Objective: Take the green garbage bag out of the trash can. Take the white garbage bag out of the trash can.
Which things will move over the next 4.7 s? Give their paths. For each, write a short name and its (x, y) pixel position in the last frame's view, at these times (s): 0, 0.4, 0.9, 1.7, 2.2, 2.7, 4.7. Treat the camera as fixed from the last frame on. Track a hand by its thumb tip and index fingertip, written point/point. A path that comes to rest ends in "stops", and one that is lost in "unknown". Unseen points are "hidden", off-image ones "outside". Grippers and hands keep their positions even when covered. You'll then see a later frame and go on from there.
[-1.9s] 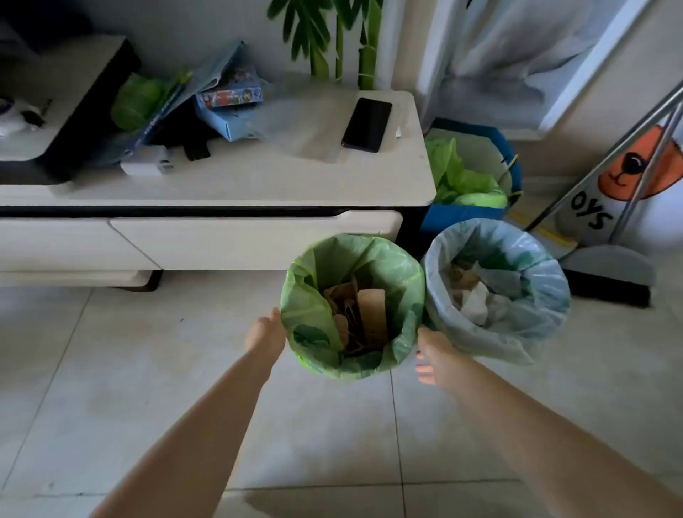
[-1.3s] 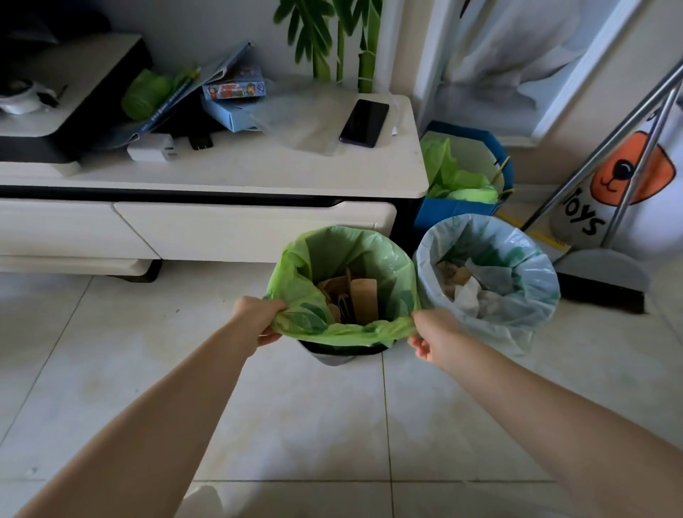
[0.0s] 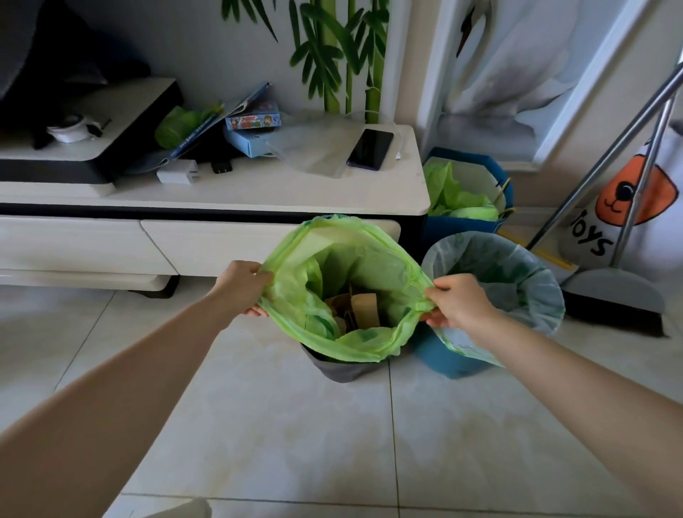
green lemon-print garbage bag: (344, 290) (339, 272) (334, 236) (405, 401) (353, 461) (336, 409) (348, 405)
left hand: (264, 274)/(271, 282) (277, 214)/(281, 220) (231, 112)/(236, 120) (187, 214)/(186, 198) (205, 415)/(203, 402) (169, 360)/(176, 352) (485, 311)/(456, 318)
right hand: (427, 292)/(426, 301) (416, 233)/(405, 235) (458, 151)/(440, 147) outside (550, 464)/(543, 475) (495, 373)/(493, 382) (552, 343)/(543, 334)

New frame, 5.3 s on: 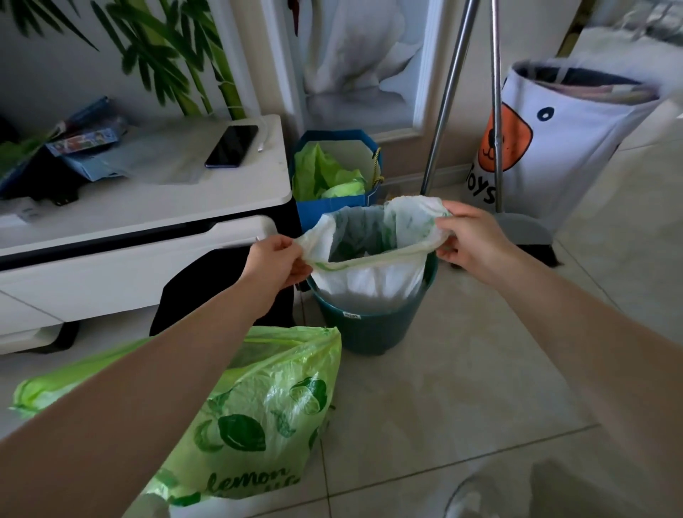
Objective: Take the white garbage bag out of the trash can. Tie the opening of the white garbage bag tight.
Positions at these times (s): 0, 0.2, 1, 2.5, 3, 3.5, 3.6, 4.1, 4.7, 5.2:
white garbage bag with green drawstring: (371, 254) (373, 265) (384, 264) (414, 148) (554, 329) (432, 454) (405, 456) (380, 453) (403, 475) (422, 449)
left hand: (297, 252)/(301, 251) (294, 296)/(300, 308) (325, 231)/(324, 231) outside (231, 73)/(271, 49) (265, 345)/(282, 352) (255, 375)/(271, 380) (214, 405)/(212, 399) (266, 411)/(275, 404) (398, 498)/(416, 466)
right hand: (436, 225)/(427, 205) (467, 255)/(459, 244) (455, 271)/(461, 271) outside outside (551, 312)/(551, 321) (522, 341)/(524, 355) (515, 383)/(508, 379) (425, 375)/(431, 344) (444, 396)/(438, 380)

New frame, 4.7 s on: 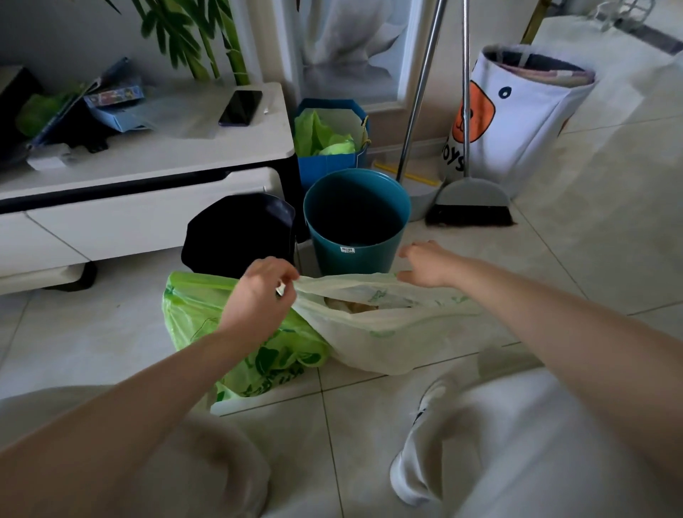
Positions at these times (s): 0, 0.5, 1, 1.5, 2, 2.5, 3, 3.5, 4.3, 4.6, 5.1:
white garbage bag with green drawstring: (379, 323) (393, 320) (386, 317) (382, 322) (363, 341) (355, 350) (369, 357) (383, 361) (371, 346) (374, 350) (359, 351)
left hand: (289, 282)/(295, 278) (375, 351)/(388, 332) (367, 321)/(367, 321) (347, 294)/(345, 298) (335, 240)/(339, 244) (343, 221)/(341, 217) (401, 288)/(381, 265) (370, 275)/(367, 288) (352, 258)/(355, 252) (370, 277)/(371, 265) (346, 257)/(354, 264)
right hand: (396, 274)/(401, 258) (410, 293)/(406, 286) (392, 279)/(395, 283) (407, 239)/(412, 243) (399, 200)/(396, 209) (331, 242)/(334, 228) (350, 211)/(352, 217) (382, 169)/(379, 176) (371, 141)/(369, 147) (362, 149)/(361, 152) (401, 136)/(394, 144)

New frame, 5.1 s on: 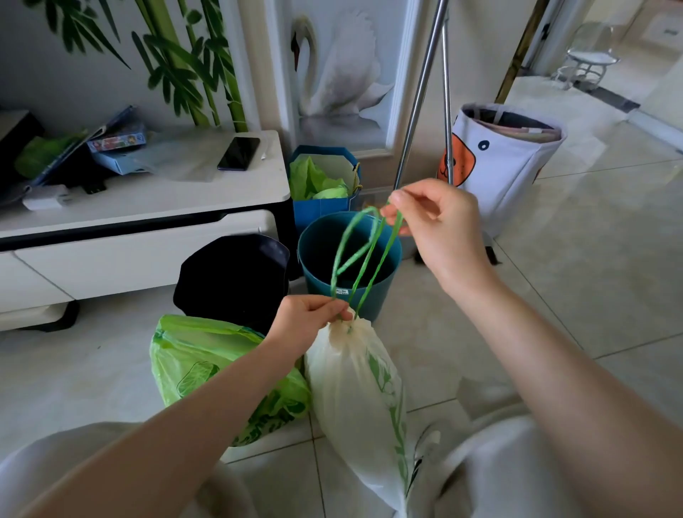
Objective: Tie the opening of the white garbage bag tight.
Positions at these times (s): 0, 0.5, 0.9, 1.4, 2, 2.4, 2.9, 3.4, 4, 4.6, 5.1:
white garbage bag with green drawstring: (359, 404) (352, 415) (353, 426) (350, 413) (352, 417) (349, 415) (347, 421) (340, 422) stops
left hand: (343, 304)/(351, 311) (352, 324)/(368, 333) (373, 331)/(369, 348) (348, 313)/(355, 327) (348, 323)/(354, 330) (343, 329)/(344, 328) (330, 338)/(326, 331) (329, 325)/(327, 331) (336, 328)/(328, 333) (341, 342)/(334, 344) (340, 309)/(343, 322)
right hand: (397, 196)/(391, 202) (385, 210)/(378, 217) (371, 217)/(363, 213) (357, 310)/(372, 328) (356, 338)/(340, 326) (345, 333)/(338, 330) (343, 336)/(338, 339) (340, 323)/(338, 325) (343, 311)/(340, 332) (373, 333)/(383, 338) (377, 253)/(399, 264)

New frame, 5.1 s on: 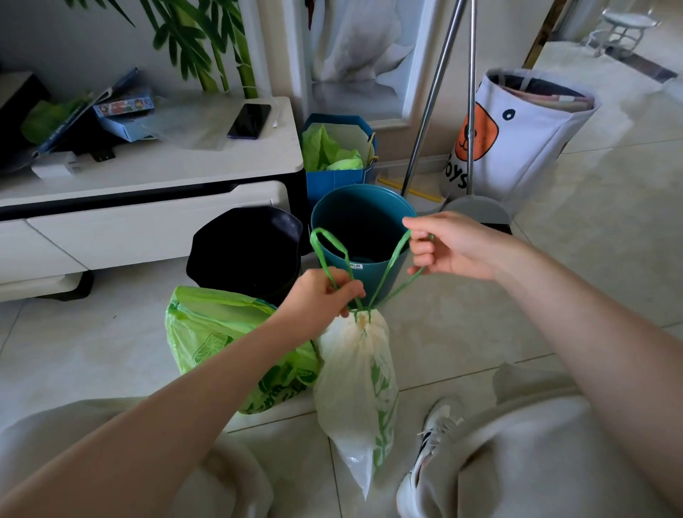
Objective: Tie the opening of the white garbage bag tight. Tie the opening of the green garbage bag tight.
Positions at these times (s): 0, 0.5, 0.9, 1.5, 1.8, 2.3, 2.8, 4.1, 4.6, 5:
green lemon-print garbage bag: (233, 336) (233, 336) (233, 336) (233, 336) (233, 336) (233, 336) (245, 359) (221, 358) (214, 365) (213, 366)
white garbage bag with green drawstring: (356, 393) (359, 390) (356, 391) (354, 395) (357, 394) (385, 370) (408, 357) (383, 363) stops
left hand: (359, 282)/(362, 294) (289, 325)/(288, 333) (271, 322)/(262, 333) (346, 228)/(347, 244) (332, 233)/(335, 232) (238, 335)/(256, 311) (211, 336)/(222, 342) (121, 384)/(134, 387) (174, 426)/(185, 389) (205, 394)/(203, 395)
right hand: (400, 224)/(423, 235) (437, 249)/(450, 256) (440, 235)/(447, 247) (339, 244)/(335, 237) (344, 234)/(350, 244) (414, 157)/(421, 178) (396, 175)/(405, 192) (229, 318)/(222, 296) (203, 318)/(208, 317) (204, 308)/(208, 310)

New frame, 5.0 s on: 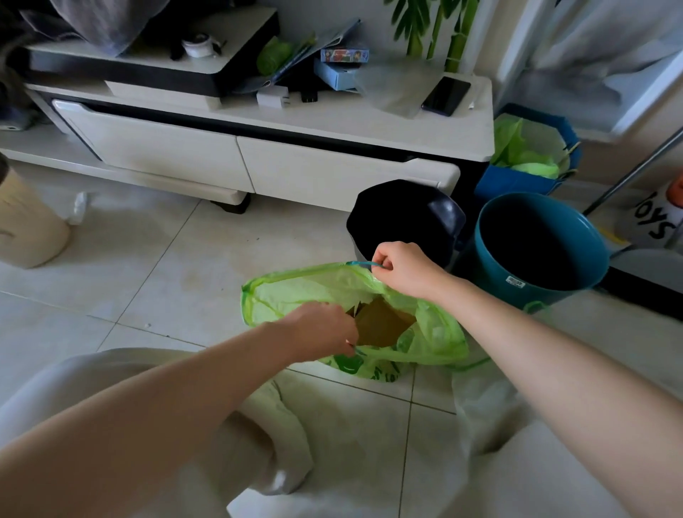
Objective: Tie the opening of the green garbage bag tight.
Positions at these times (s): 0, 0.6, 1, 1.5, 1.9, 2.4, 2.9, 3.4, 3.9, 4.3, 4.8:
green lemon-print garbage bag: (357, 320) (375, 333) (389, 378) (431, 365) (441, 377) (433, 382) (475, 388) (468, 376) (447, 379) (468, 390) (438, 375)
left hand: (355, 344)/(348, 344) (356, 265)/(358, 268) (347, 203)/(355, 209) (413, 216)/(423, 213) (456, 241)/(470, 225) (462, 295)/(461, 260) (511, 303)/(495, 274) (487, 285)/(455, 312) (449, 301)/(453, 296) (468, 298)/(474, 312) (426, 279)/(433, 289)
right hand: (373, 267)/(374, 270) (427, 233)/(426, 238) (502, 224)/(502, 229) (493, 218)/(493, 216) (462, 249)/(471, 239) (491, 226)/(488, 236) (518, 204)/(493, 220) (631, 157)/(629, 171) (530, 196)/(524, 175) (538, 189)/(529, 167) (599, 178)/(586, 182)

